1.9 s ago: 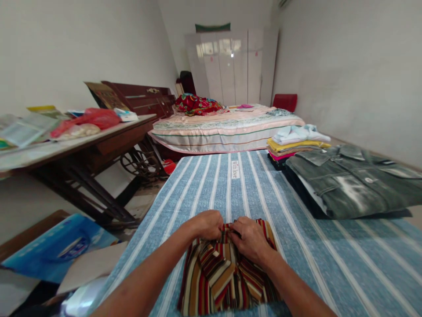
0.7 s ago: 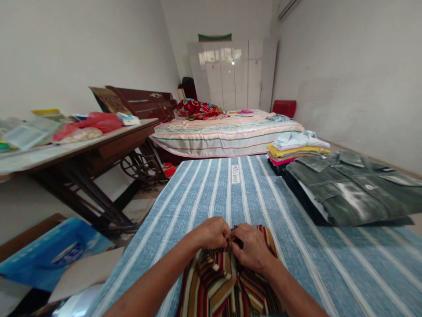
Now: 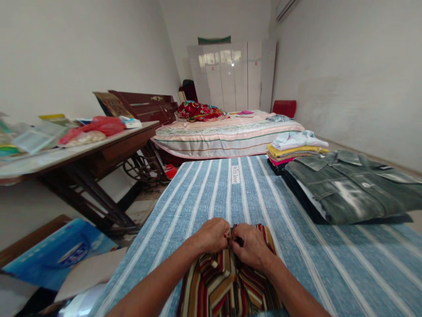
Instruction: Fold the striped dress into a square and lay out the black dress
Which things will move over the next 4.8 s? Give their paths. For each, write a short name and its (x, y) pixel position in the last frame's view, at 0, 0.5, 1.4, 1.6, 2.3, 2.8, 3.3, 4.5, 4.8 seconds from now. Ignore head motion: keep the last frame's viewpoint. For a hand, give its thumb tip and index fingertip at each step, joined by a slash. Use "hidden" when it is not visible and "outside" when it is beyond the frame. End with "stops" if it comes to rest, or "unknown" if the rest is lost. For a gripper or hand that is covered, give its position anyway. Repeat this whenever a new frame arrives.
left hand: (225, 244)/(224, 245) (223, 245)/(225, 245) (224, 245)/(226, 247) (225, 244)/(225, 246) (221, 236)/(224, 233) (222, 223)/(219, 223) (227, 254)/(229, 244) (200, 276)/(203, 273) (204, 280)/(207, 270)
right hand: (234, 241)/(234, 245) (234, 242)/(232, 243) (234, 244)/(232, 243) (234, 244)/(232, 243) (235, 235)/(233, 237) (235, 235)/(234, 239) (242, 267)/(237, 261) (276, 268)/(281, 261) unknown

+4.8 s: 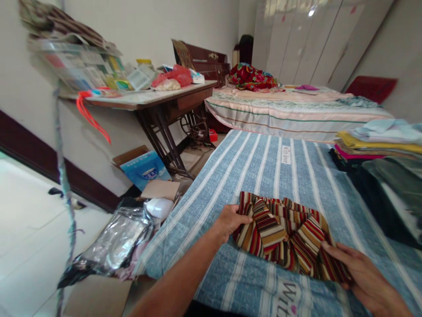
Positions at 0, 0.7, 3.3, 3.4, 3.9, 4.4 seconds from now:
red and brown striped dress: (286, 233) (285, 233) outside stops
left hand: (251, 221)/(251, 216) (254, 219)/(253, 212) (286, 199)/(287, 197) (286, 200)/(287, 198) (286, 197)/(287, 195) (292, 198)/(291, 195)

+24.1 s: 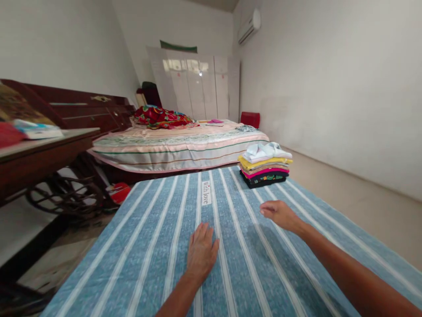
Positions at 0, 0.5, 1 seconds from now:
pale blue-white garment: (266, 151) (264, 153) (262, 215)
right hand: (263, 211)/(262, 216) (263, 149)/(268, 148) (269, 216)/(274, 218)

